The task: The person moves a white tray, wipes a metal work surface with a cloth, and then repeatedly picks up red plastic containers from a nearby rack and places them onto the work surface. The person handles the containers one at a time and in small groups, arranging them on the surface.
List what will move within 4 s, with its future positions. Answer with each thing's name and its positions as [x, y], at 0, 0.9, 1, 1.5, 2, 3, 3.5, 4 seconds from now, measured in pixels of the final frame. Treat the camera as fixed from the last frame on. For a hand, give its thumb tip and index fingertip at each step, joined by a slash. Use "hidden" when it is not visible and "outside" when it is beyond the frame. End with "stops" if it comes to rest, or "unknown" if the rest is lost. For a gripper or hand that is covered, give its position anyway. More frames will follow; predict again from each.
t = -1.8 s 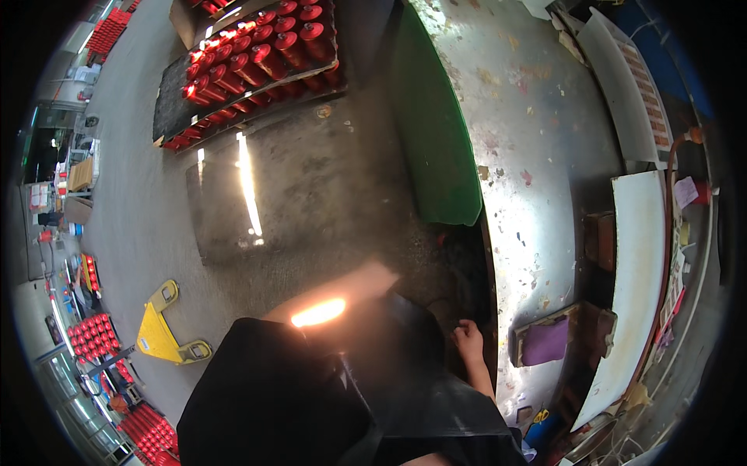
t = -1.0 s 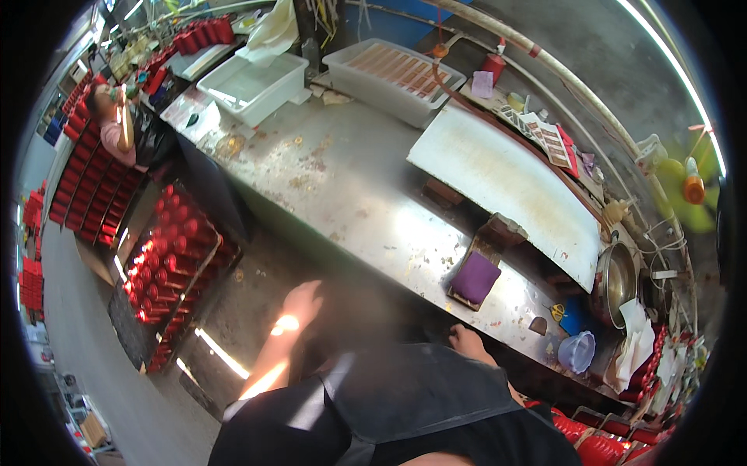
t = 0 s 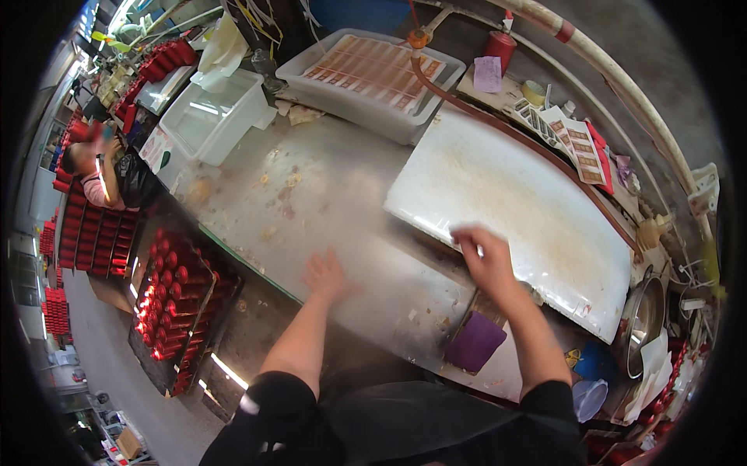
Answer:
right hand: [463, 240]/[457, 234] [377, 97]/[391, 109] [377, 91]/[387, 103] [373, 95]/[387, 102] [375, 95]/[387, 103] [382, 95]/[394, 103] [387, 91]/[396, 90] [400, 188]/[397, 161]

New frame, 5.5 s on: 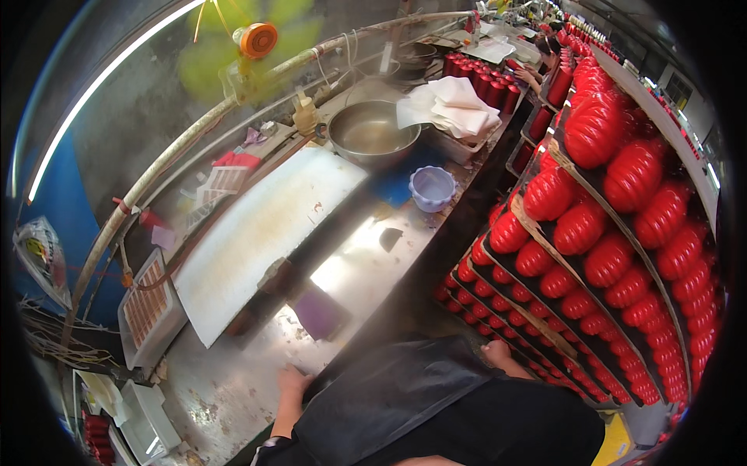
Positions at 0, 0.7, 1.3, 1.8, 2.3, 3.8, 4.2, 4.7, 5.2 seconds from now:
pile of white sheets: [449, 107] [449, 107] [449, 107] [449, 107] [449, 107] [447, 115] stops
left hand: [314, 377]/[289, 366] [302, 377]/[280, 372] [306, 379]/[288, 369] [290, 353]/[288, 358] [313, 232]/[302, 210] [332, 236]/[306, 201] stops
right hand: [481, 349]/[485, 351] [465, 314]/[466, 317] [461, 307]/[461, 303] [416, 243]/[414, 233] [425, 141]/[426, 131] [447, 154]/[449, 153] [456, 150]/[454, 146] [452, 145]/[444, 138] [455, 147]/[446, 140]

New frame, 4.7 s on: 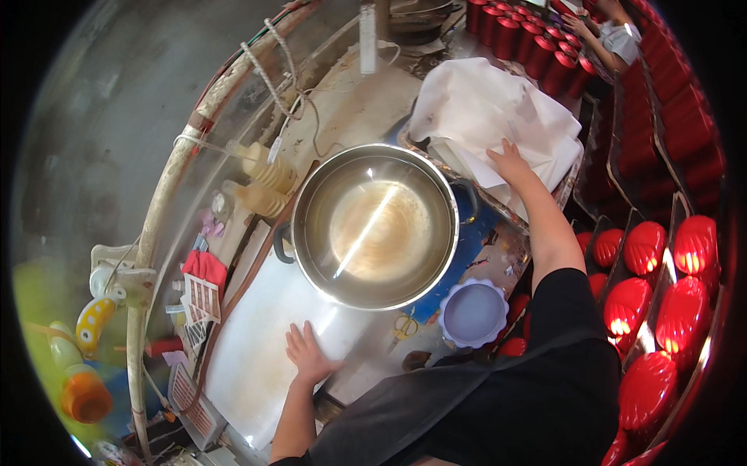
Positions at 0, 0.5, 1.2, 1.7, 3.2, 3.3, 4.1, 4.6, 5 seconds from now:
grey plug with cord: hidden hidden hidden hidden [361, 83] [392, 121] [392, 110] [435, 90] [458, 95]
left hand: [345, 365]/[302, 324] [346, 362]/[306, 322] [348, 351]/[309, 311] [350, 355]/[308, 313] [351, 363]/[306, 325] [350, 365]/[305, 326] [413, 127]/[421, 133] [414, 103]/[410, 101] [368, 48]/[341, 50]
right hand: [501, 167]/[487, 151] [505, 171]/[490, 155] [410, 172]/[419, 173] [296, 87]/[297, 75] [414, 83]/[406, 83] [435, 101]/[433, 99] [426, 150]/[427, 148] [442, 99]/[447, 90] [466, 107]/[461, 93]

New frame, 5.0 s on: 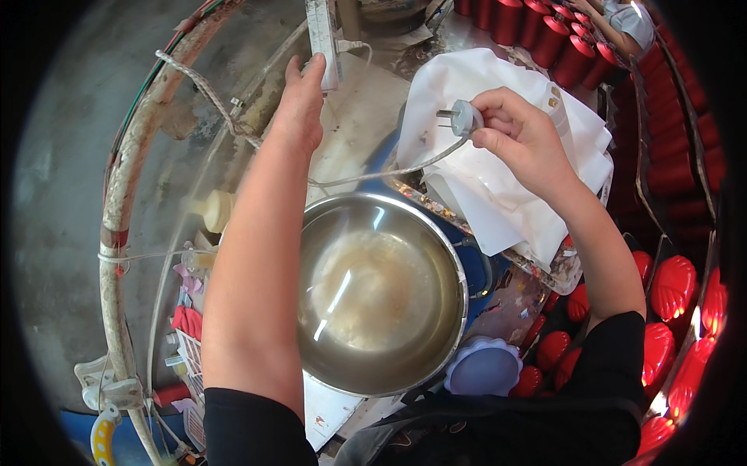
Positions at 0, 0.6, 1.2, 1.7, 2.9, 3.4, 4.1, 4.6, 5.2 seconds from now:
grey plug with cord: [465, 118] [376, 58] [350, 56] [323, 65] [334, 75] hidden hidden hidden hidden
white power strip: [322, 41] [329, 41] [320, 38] [300, 38] [322, 44] stops
left hand: [326, 54]/[295, 59] [304, 44]/[333, 46] [290, 53]/[322, 55] [277, 63]/[309, 62] [305, 120]/[313, 115] [330, 405]/[328, 383] [364, 459]/[363, 449] [354, 464]/[347, 457] outside/[364, 465]
right hand: [477, 137]/[469, 115] [394, 71]/[386, 48] [367, 65]/[355, 44] [337, 77]/[331, 56] [352, 94]/[338, 66] [423, 126]/[425, 88] [364, 223]/[376, 180] [404, 346]/[401, 325] [424, 408]/[417, 394]

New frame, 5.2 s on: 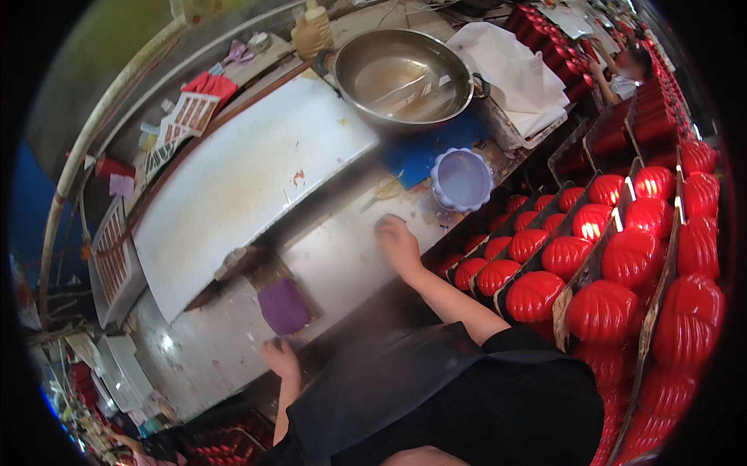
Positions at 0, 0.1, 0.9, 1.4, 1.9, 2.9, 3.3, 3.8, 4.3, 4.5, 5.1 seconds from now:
left hand: [283, 342]/[274, 339] [279, 338]/[269, 337] [269, 331]/[264, 336] [267, 330]/[264, 334] [264, 327]/[261, 328] [268, 326]/[264, 327] stops
right hand: [388, 235]/[386, 217] [399, 235]/[395, 220] [408, 227]/[409, 212] [405, 225]/[408, 211] [406, 220]/[409, 207] [411, 219]/[413, 207] [411, 221]/[413, 209] [412, 201]/[413, 188] [425, 128]/[418, 133] [427, 119]/[420, 125] [425, 113]/[422, 117]

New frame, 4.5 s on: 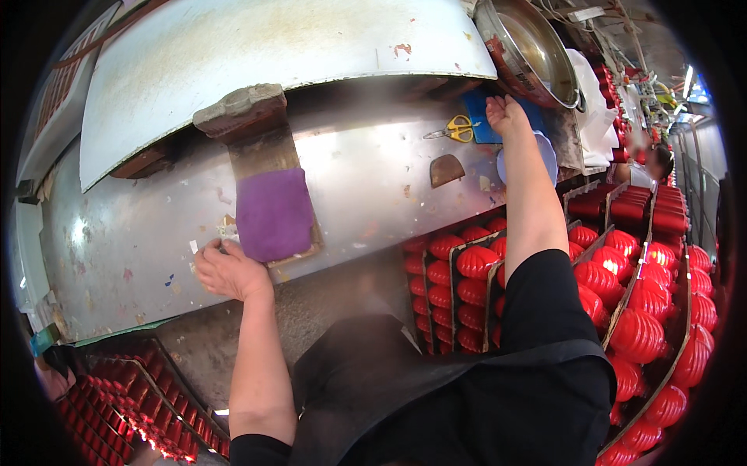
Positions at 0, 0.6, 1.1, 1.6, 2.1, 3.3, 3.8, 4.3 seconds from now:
right hand: [506, 94]/[494, 96] [502, 89]/[497, 90] [499, 89]/[497, 91] [500, 91]/[492, 92] [499, 94]/[491, 94] [496, 98]/[486, 96] [478, 120]/[478, 112] [469, 137]/[473, 130]

